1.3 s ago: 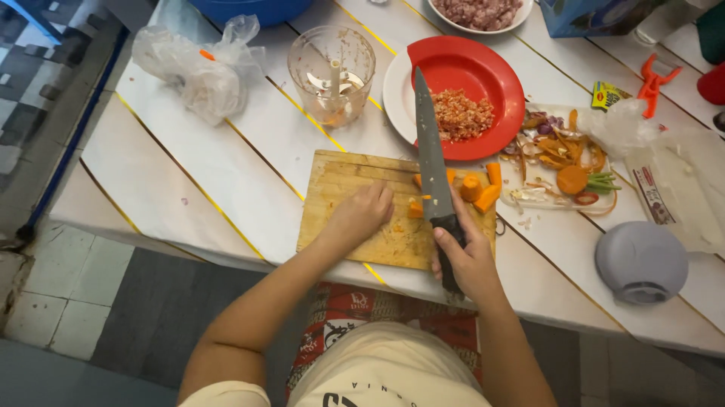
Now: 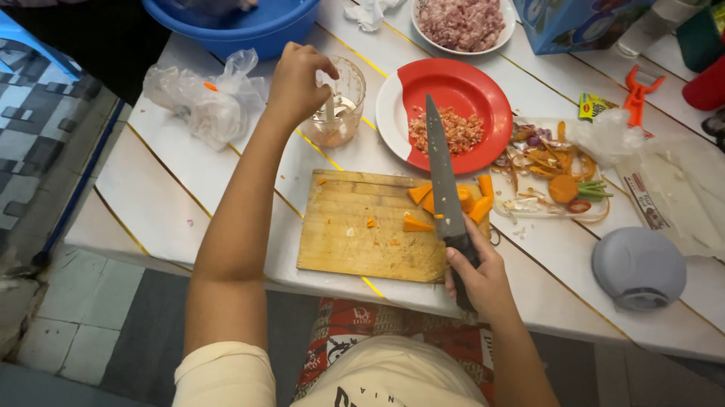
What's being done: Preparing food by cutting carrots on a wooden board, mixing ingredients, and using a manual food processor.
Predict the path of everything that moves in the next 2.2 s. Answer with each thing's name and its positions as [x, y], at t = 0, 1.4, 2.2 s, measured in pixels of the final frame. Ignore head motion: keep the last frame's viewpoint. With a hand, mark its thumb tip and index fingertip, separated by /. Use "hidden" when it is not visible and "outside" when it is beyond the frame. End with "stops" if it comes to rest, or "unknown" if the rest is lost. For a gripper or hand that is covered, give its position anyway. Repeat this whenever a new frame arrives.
large kitchen knife with black handle: [446, 201] [451, 204] [464, 200]
left hand: [320, 88]/[336, 78] [318, 182]/[322, 178] [374, 223]/[365, 228]
right hand: [447, 251]/[456, 209] [452, 255]/[461, 215] [463, 255]/[472, 218]

